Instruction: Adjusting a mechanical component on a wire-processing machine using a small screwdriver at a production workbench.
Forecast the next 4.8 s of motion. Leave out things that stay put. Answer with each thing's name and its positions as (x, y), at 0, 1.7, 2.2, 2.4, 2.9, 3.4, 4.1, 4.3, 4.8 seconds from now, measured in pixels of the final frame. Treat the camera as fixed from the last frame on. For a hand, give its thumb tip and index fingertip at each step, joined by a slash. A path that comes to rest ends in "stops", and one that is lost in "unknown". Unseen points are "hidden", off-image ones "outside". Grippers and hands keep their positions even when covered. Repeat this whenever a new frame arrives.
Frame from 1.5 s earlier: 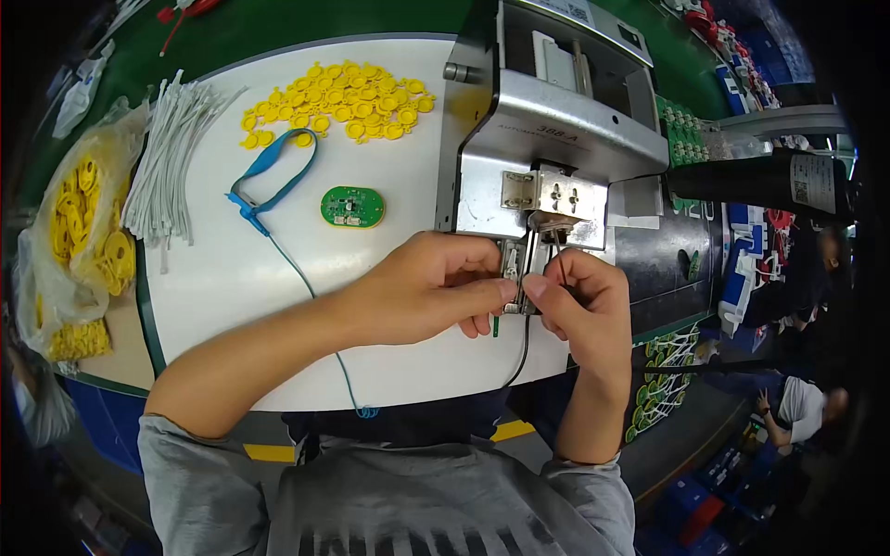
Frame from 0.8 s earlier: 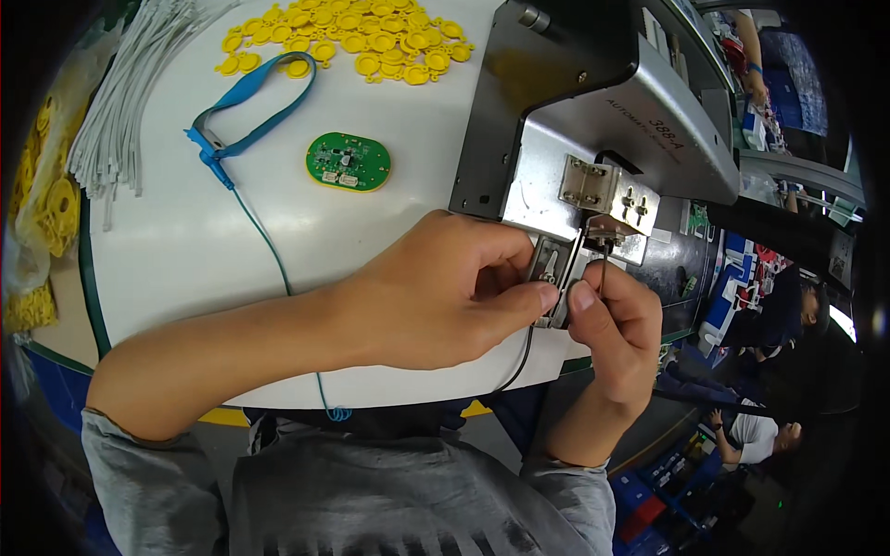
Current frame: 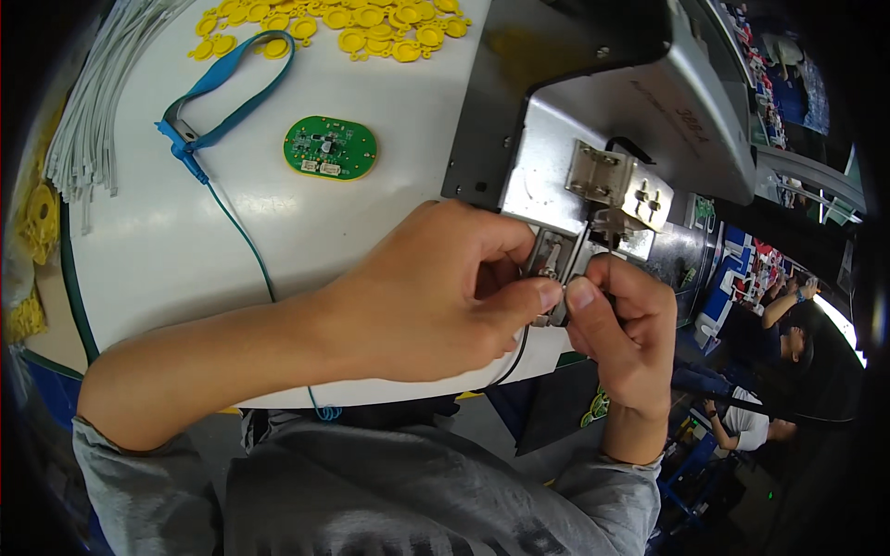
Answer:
small black-handled screwdriver: (609, 278) (610, 280) (613, 283) (608, 276) (598, 339) (583, 395) (556, 427) (551, 426) (570, 409)
metal screw feeder guide rail: (556, 275) (555, 273) (556, 280) (553, 276) (562, 279) (568, 347) (600, 350) (614, 343) (616, 324)
left hand: (547, 297)/(516, 310) (492, 286)/(506, 285) (503, 296)/(506, 282) (508, 274)/(501, 269) (512, 317)/(529, 302) (551, 376)/(560, 346) (605, 362)/(590, 350) (612, 351)/(601, 343) (628, 339)/(606, 317)
right hand: (572, 286)/(583, 320) (604, 289)/(577, 272) (602, 285)/(578, 284) (596, 286)/(575, 273) (599, 291)/(576, 284) (596, 389)/(604, 355) (544, 435)/(551, 418) (540, 437)/(548, 423) (567, 416)/(573, 400)

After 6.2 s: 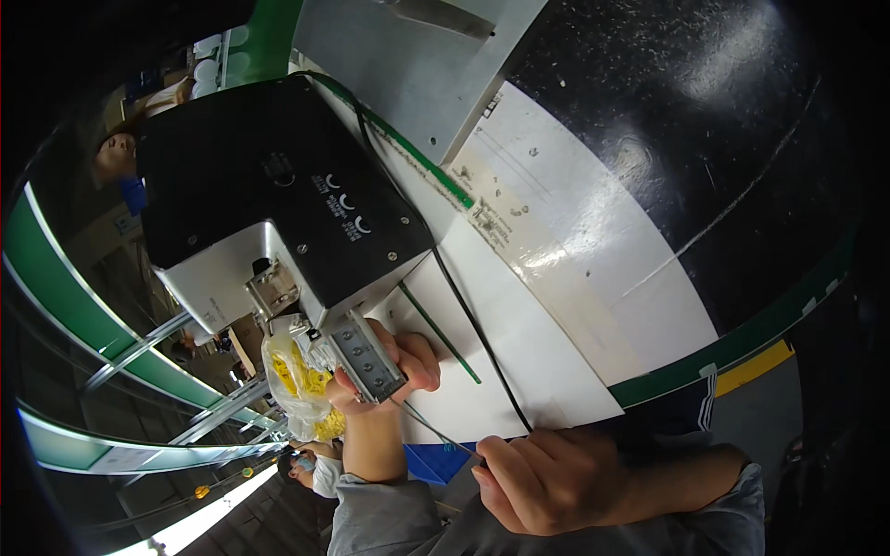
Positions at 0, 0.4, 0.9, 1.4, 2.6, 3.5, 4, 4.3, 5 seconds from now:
small black-handled screwdriver: (477, 456) (457, 484) (394, 517) (370, 523) (350, 477) (382, 534) (359, 412) (362, 374) (339, 364)
metal screw feeder guide rail: (363, 357) (344, 375) (279, 430) (262, 443) (268, 413) (280, 403) (309, 388) (322, 374) (316, 373)
left hand: (316, 384)/(383, 351) (311, 410)/(365, 370) (270, 441)/(299, 426) (261, 450)/(288, 452) (267, 424)/(291, 424) (271, 410)/(297, 402) (284, 404)/(330, 383) (289, 392)/(341, 382) (288, 391)/(332, 375)
right hand: (487, 477)/(494, 448) (458, 501)/(464, 483) (393, 523)/(392, 510) (362, 511)/(367, 516) (352, 486)/(364, 486) (382, 528)/(376, 512) (380, 434)/(369, 400) (385, 392)/(382, 370) (359, 383)/(356, 362)

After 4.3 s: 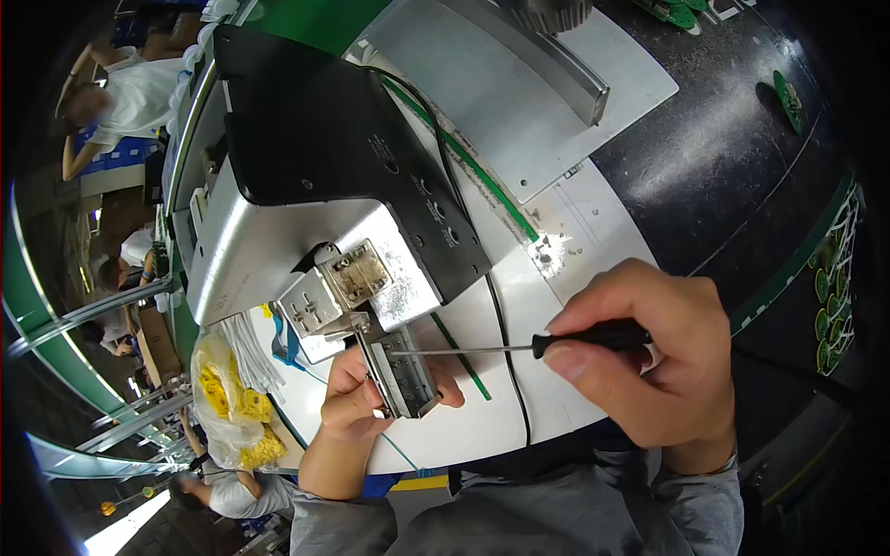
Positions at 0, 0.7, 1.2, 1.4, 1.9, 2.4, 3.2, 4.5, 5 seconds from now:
small black-handled screwdriver: (540, 346) (524, 341) (525, 337) (523, 319) (511, 306) (516, 323) (520, 302) (525, 322) (524, 328)
metal screw feeder guide rail: (402, 374) (393, 373) (392, 376) (398, 375) (402, 372) (406, 370) (403, 373) (386, 375) (371, 380)
left hand: (357, 395)/(421, 383) (352, 395)/(411, 375) (354, 399)/(413, 379) (364, 399)/(417, 375) (365, 397)/(424, 369) (368, 393)/(430, 375) (368, 400)/(422, 372) (351, 402)/(405, 375) (341, 405)/(403, 384)
right hand: (562, 357)/(572, 336) (542, 353)/(548, 333) (540, 339)/(551, 329) (539, 309)/(544, 309) (565, 292)/(568, 275) (576, 317)/(563, 264) (575, 307)/(582, 292) (567, 334)/(574, 320) (543, 370)/(550, 317)

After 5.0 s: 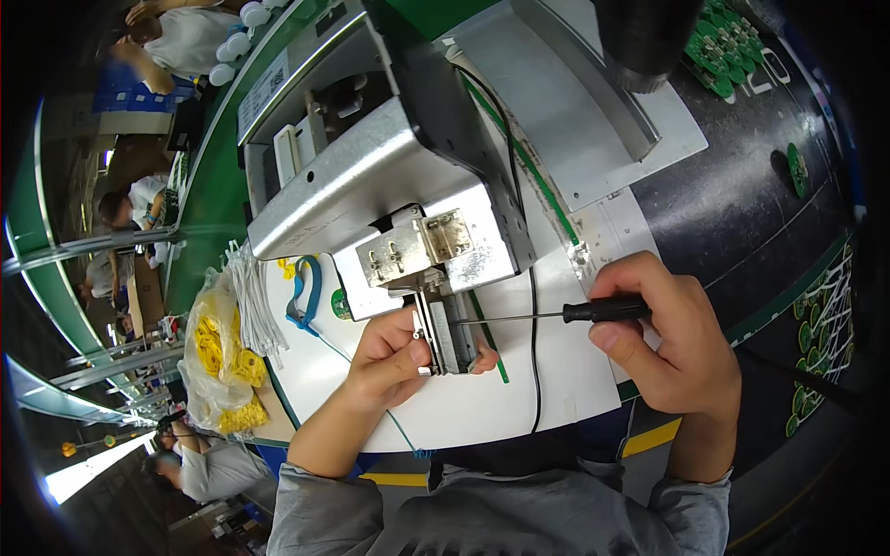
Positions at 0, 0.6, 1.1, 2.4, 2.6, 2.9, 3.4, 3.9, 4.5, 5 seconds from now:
small black-handled screwdriver: (569, 313) (573, 308) (599, 296) hidden hidden (596, 287) stops
metal screw feeder guide rail: (446, 334) (427, 338) (431, 332) (348, 334) (344, 336) (360, 336) (361, 332) (378, 334) (430, 328) (426, 325)
left hand: (421, 351)/(468, 344) (401, 355)/(451, 327) (400, 342)/(453, 337) (322, 358)/(333, 326) (316, 357)/(326, 326) (333, 353)/(344, 317) (338, 351)/(347, 317) (356, 350)/(366, 325) (414, 344)/(420, 293) (414, 345)/(417, 290)
right hand: (595, 336)/(605, 296) (575, 329)/(581, 297) (621, 313)/(626, 278) (367, 306)/(371, 319) (366, 304)/(372, 318) (376, 313)/(380, 317) (378, 306)/(381, 310) (393, 311)/(399, 313) (453, 334)/(461, 319) (441, 340)/(454, 332)

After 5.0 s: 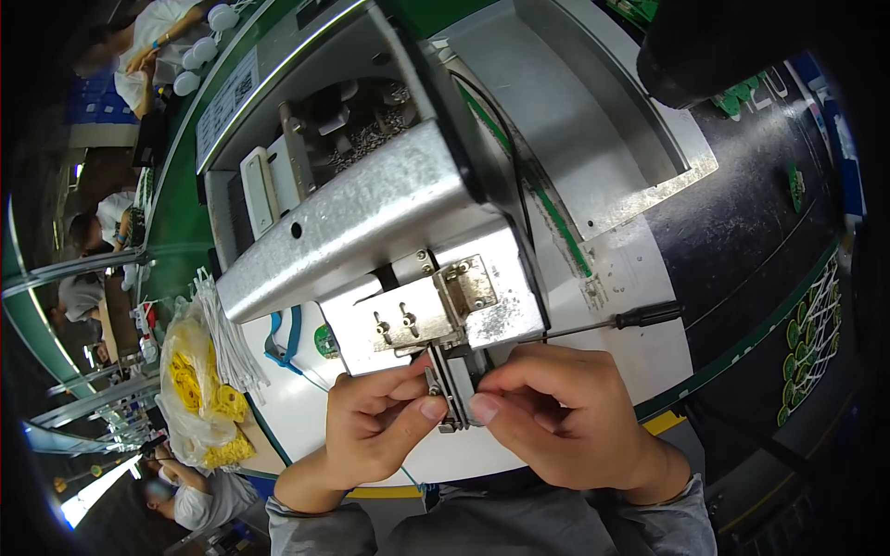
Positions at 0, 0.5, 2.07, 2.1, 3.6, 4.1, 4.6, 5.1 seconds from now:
metal screw feeder guide rail: (455, 389) (437, 405) (418, 446) (418, 447) (389, 429) (392, 427) (407, 428) (425, 420)
left hand: (436, 406)/(436, 347) (417, 417)/(419, 369) (404, 461)/(416, 422) (403, 462)/(414, 421) (382, 444)/(408, 438) (378, 440)/(410, 428) (390, 437)/(417, 429) (408, 429)/(442, 411)
right hand: (481, 411)/(492, 399) (458, 438)/(464, 423) (449, 474)/(447, 455) (449, 474)/(447, 458) (398, 448)/(410, 452) (397, 438)/(411, 445) (407, 433)/(433, 441) (445, 445)/(453, 448)

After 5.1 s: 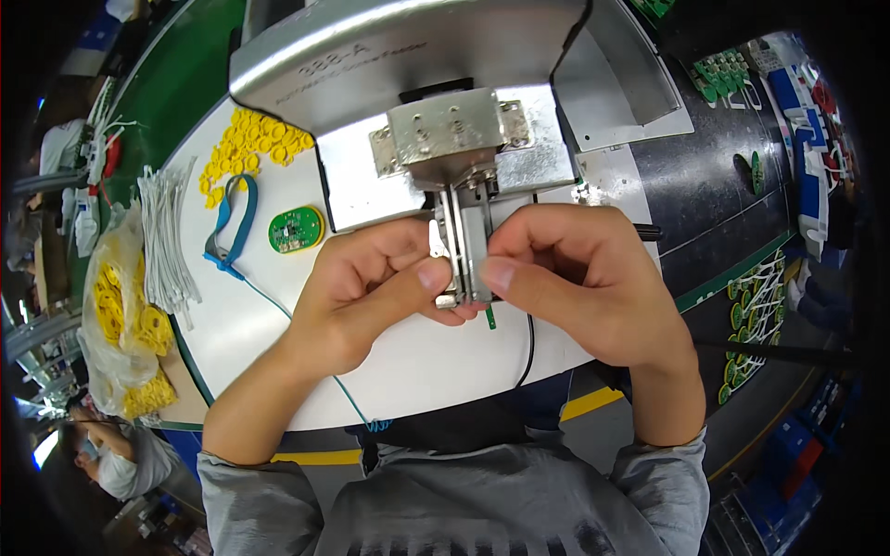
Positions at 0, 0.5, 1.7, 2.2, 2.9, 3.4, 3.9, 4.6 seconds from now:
small black-handled screwdriver: (642, 232) (642, 232) (676, 197) (677, 188) (667, 186) (651, 177) (634, 173) (631, 173)
metal screw feeder guide rail: (462, 253) (485, 247) (505, 238) (500, 232) (495, 229) (486, 229) (480, 230) (487, 235)
left hand: (438, 265)/(470, 257) (470, 245)/(475, 241) (491, 227)/(498, 251) (481, 230)/(495, 232) (474, 232)/(493, 225) (453, 245)/(490, 209) (451, 246)/(482, 213) (457, 245)/(486, 222)
right hand: (496, 274)/(497, 288) (605, 236)/(612, 228) (647, 250)/(655, 216) (652, 239)/(656, 212) (655, 237)/(657, 212) (644, 237)/(650, 207) (635, 240)/(639, 211) (629, 238)/(630, 207)

